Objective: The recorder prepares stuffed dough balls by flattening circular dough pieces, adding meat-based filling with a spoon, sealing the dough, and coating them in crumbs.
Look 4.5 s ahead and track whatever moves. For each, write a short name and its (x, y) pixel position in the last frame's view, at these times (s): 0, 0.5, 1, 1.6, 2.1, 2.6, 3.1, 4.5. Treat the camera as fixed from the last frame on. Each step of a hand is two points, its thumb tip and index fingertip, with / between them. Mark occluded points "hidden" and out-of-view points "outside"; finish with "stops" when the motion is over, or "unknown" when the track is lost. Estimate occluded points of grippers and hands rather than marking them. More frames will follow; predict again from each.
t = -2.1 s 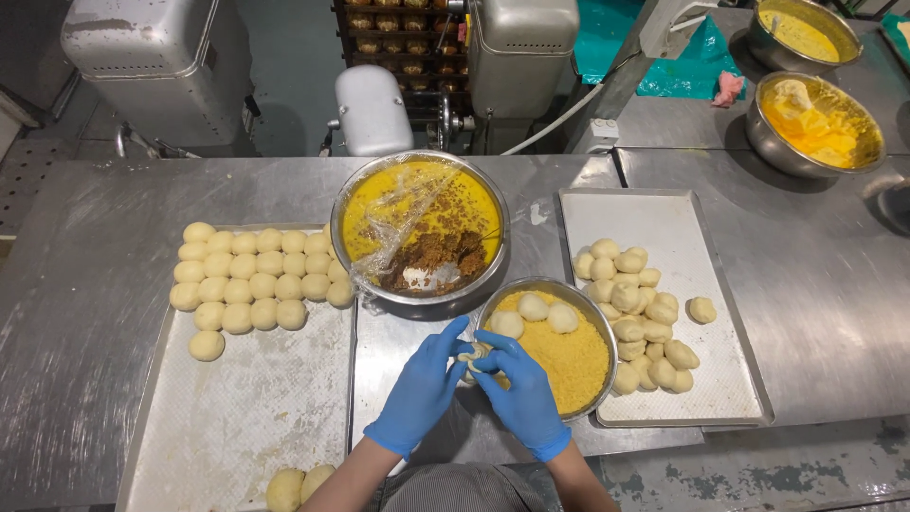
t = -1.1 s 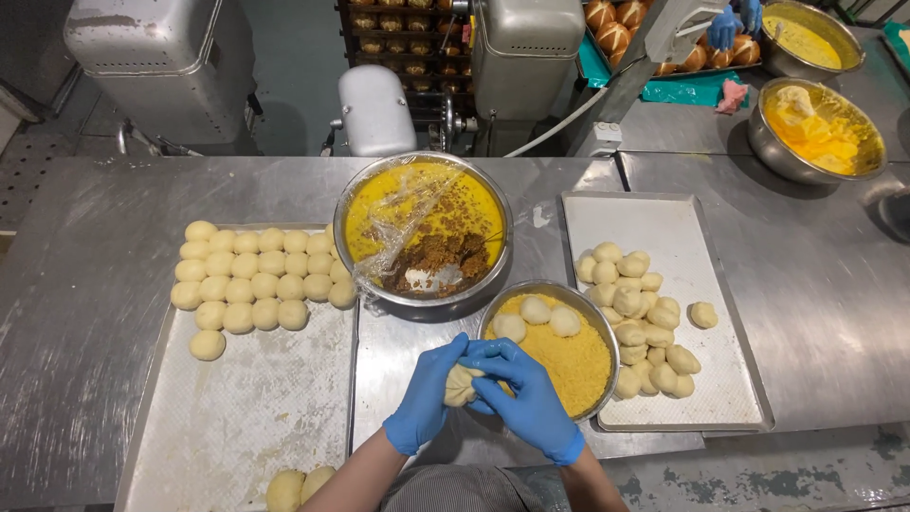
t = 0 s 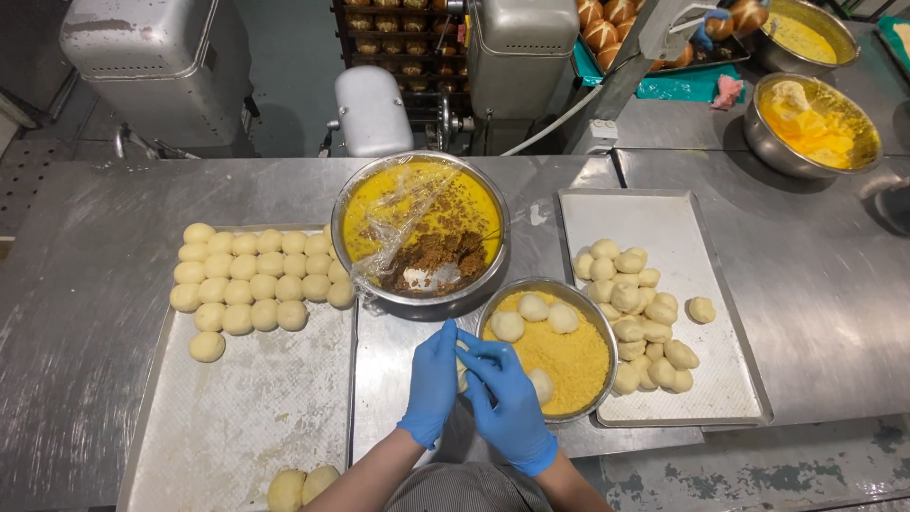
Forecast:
stuffed dough ball: (462, 370) (459, 361) (473, 339) (487, 352) (496, 374) (571, 376) (560, 370) (560, 370)
pale dough piece: (206, 346) (206, 346) (206, 346) (206, 346) (206, 346) (206, 346) (206, 346) (216, 326)
left hand: (449, 327)/(474, 348) (451, 335)/(467, 334) (445, 320)/(466, 307) (474, 334)/(490, 317) (484, 363)/(475, 324) (444, 379)/(432, 353) (443, 376)/(442, 360) (231, 333)/(220, 334)
right hand: (469, 382)/(459, 349) (463, 365)/(462, 344) (469, 390)/(483, 343) (490, 385)/(496, 362) (517, 369)/(506, 343) (568, 384)/(580, 355) (563, 374)/(582, 341) (407, 367)/(399, 345)

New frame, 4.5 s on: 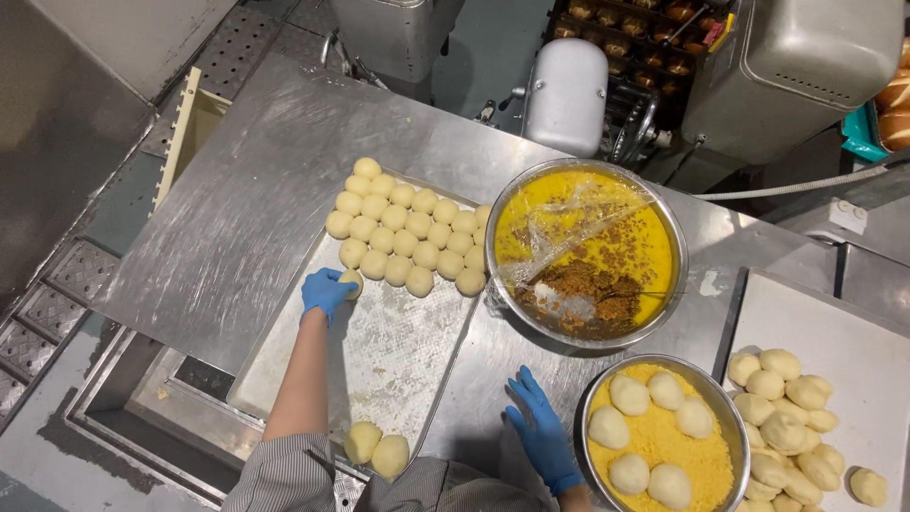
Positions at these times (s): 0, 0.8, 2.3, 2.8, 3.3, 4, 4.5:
pale dough piece: (350, 283) (526, 415) (520, 434) (523, 430) stops
left hand: (356, 285)/(346, 280) (508, 414)/(511, 405) (504, 423)/(516, 384) (493, 435)/(513, 390) (491, 465)/(503, 418) (509, 458)/(505, 413) (507, 415)/(519, 383)
right hand: (509, 413)/(509, 384) (523, 418)/(527, 409) (512, 426)/(516, 385) (531, 442)/(519, 391) (509, 472)/(513, 418) (508, 466)/(526, 423) (509, 422)/(524, 384)

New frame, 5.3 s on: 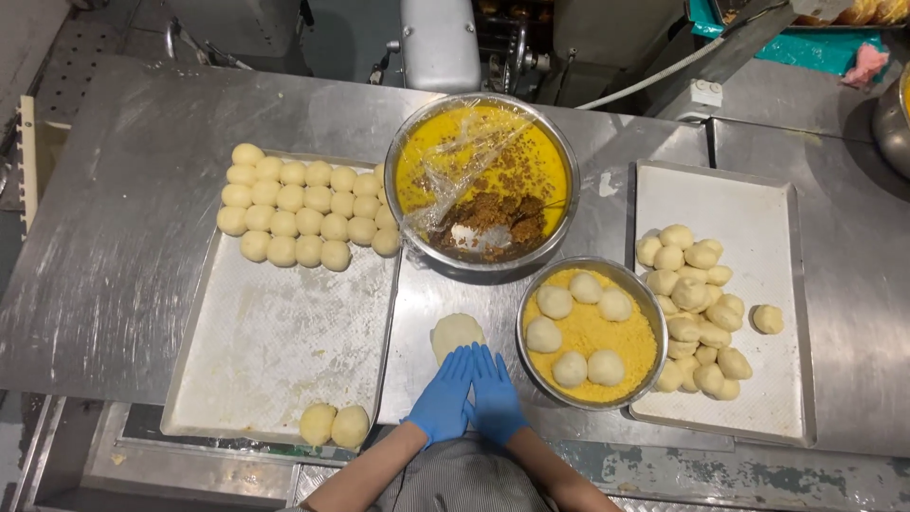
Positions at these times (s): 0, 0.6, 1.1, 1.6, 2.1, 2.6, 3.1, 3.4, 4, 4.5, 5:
pale dough piece: (458, 341) (456, 349) (452, 350) (456, 351) (459, 353) (481, 375) (483, 358) (515, 379) (514, 370) (525, 397) (512, 370)
left hand: (465, 406)/(470, 359) (450, 369)/(446, 346) (460, 364)/(448, 319) (470, 368)/(448, 318) (453, 336)/(454, 321) (470, 371)/(467, 362) (465, 338)/(486, 332) (501, 365)/(505, 358) (506, 349)/(506, 339) (518, 385)/(525, 377) (468, 343)/(486, 335)
right hand: (461, 401)/(470, 355) (458, 377)/(468, 358) (447, 350)/(450, 314) (454, 360)/(455, 321) (471, 388)/(474, 351) (478, 386)/(485, 355) (492, 388)/(509, 354) (541, 356)/(534, 352) (545, 352)/(527, 347) (534, 360)/(535, 326) (559, 352)/(557, 345)

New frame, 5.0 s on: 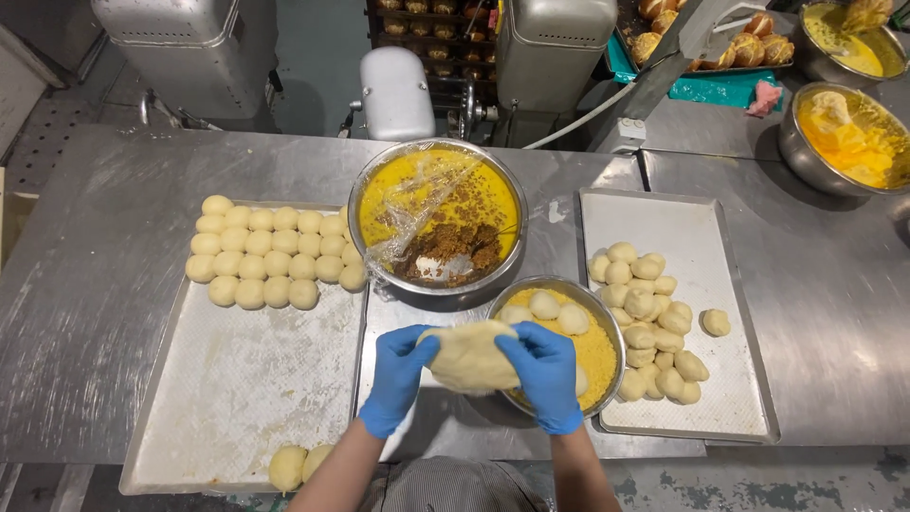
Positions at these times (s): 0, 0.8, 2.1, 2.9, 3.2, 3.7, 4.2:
pale dough piece: (472, 357) (461, 342) (406, 341) (407, 319) (403, 316) (394, 320) (395, 316)
metal spoon: (499, 235) (499, 235) (504, 226) (494, 222) (483, 226) (487, 247) (478, 255)
left hand: (428, 333)/(446, 327) (425, 322)/(449, 312) (390, 337)/(405, 334) (390, 311)/(406, 307) (386, 310)/(402, 304) (377, 316)/(393, 311) (377, 311)/(394, 303)
right hand: (514, 336)/(513, 331) (480, 324)/(487, 319) (532, 217)/(532, 213) (516, 229)/(516, 227) (497, 219)/(497, 218) (502, 240)/(507, 244) (494, 247)/(498, 249)

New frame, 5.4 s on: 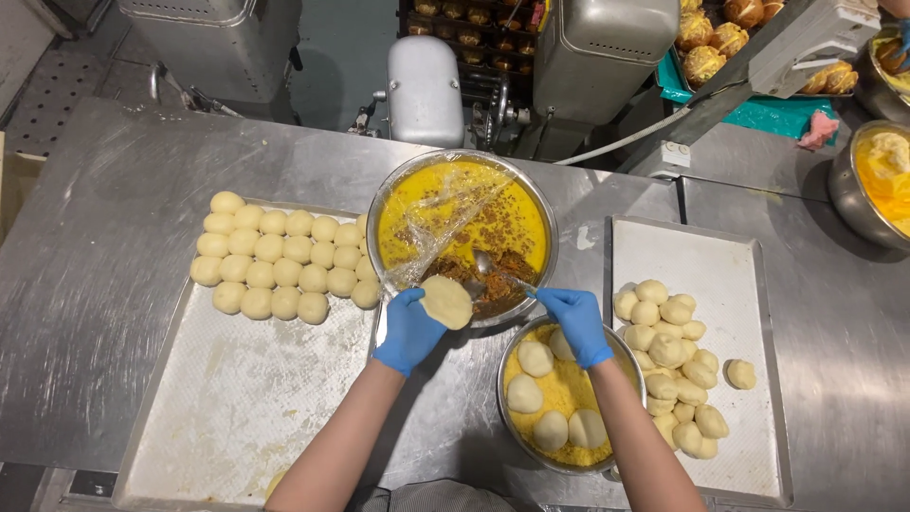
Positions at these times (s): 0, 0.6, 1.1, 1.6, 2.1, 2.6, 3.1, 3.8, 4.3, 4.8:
pale dough piece: (445, 302) (452, 285) (453, 282) (433, 290) (434, 329) (450, 370) (464, 403) (467, 423) (464, 427) (477, 422)
metal spoon: (506, 276) (465, 297) (480, 307) (501, 305) (507, 285) stops
scoop of brown meat filling: (473, 286) (455, 274) (454, 275) (434, 284) (435, 322) (452, 364) (466, 397) (467, 424) hidden hidden
left hand: (420, 292)/(444, 282) (421, 269)/(446, 256) (438, 277)/(443, 253) (421, 285)/(425, 261) (414, 321)/(427, 292) (430, 366)/(446, 332) (455, 402)/(460, 359) (463, 423)/(475, 377) (459, 438)/(448, 378) (463, 420)/(468, 394)
right hand: (540, 295)/(534, 296) (509, 350)/(504, 324) (495, 354)/(496, 338) (520, 328)/(521, 313) (488, 316)/(492, 305) (494, 380)/(496, 363) (496, 400)/(486, 377) (487, 424)/(480, 400) (473, 444)/(468, 429) (489, 437)/(482, 421)

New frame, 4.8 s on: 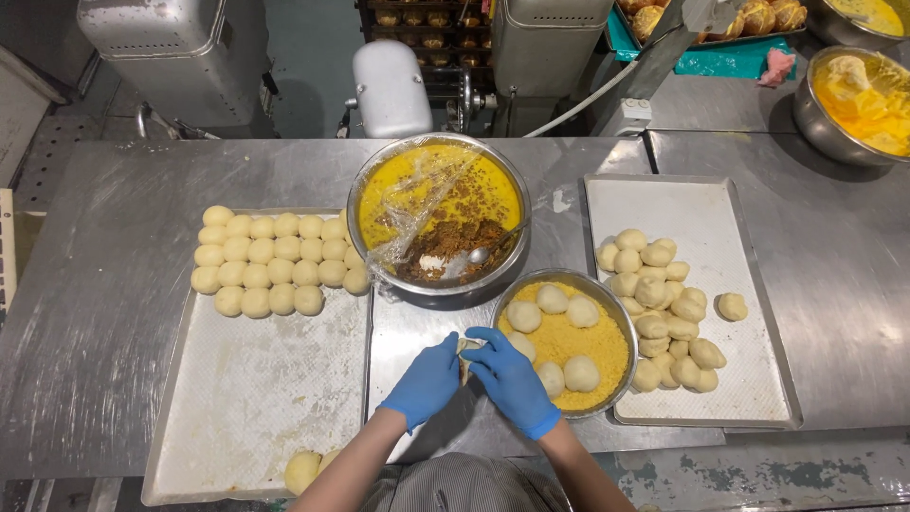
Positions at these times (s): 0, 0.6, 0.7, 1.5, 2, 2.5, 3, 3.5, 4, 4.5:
left hand: (453, 358)/(456, 337) (460, 347)/(460, 337) (461, 348)/(463, 338) (466, 349)/(469, 343) (469, 353)/(462, 318) (478, 353)/(469, 315) (460, 331)/(478, 346) (439, 335)/(471, 338) (445, 320)/(472, 342) (451, 329)/(468, 324)
right hand: (474, 364)/(466, 350) (485, 360)/(481, 343) (479, 364)/(474, 349) (481, 366)/(477, 354) (482, 360)/(487, 344) (481, 365)/(481, 341) (475, 368)/(468, 343) (471, 371)/(466, 346) (468, 382)/(455, 350) (472, 353)/(469, 336)

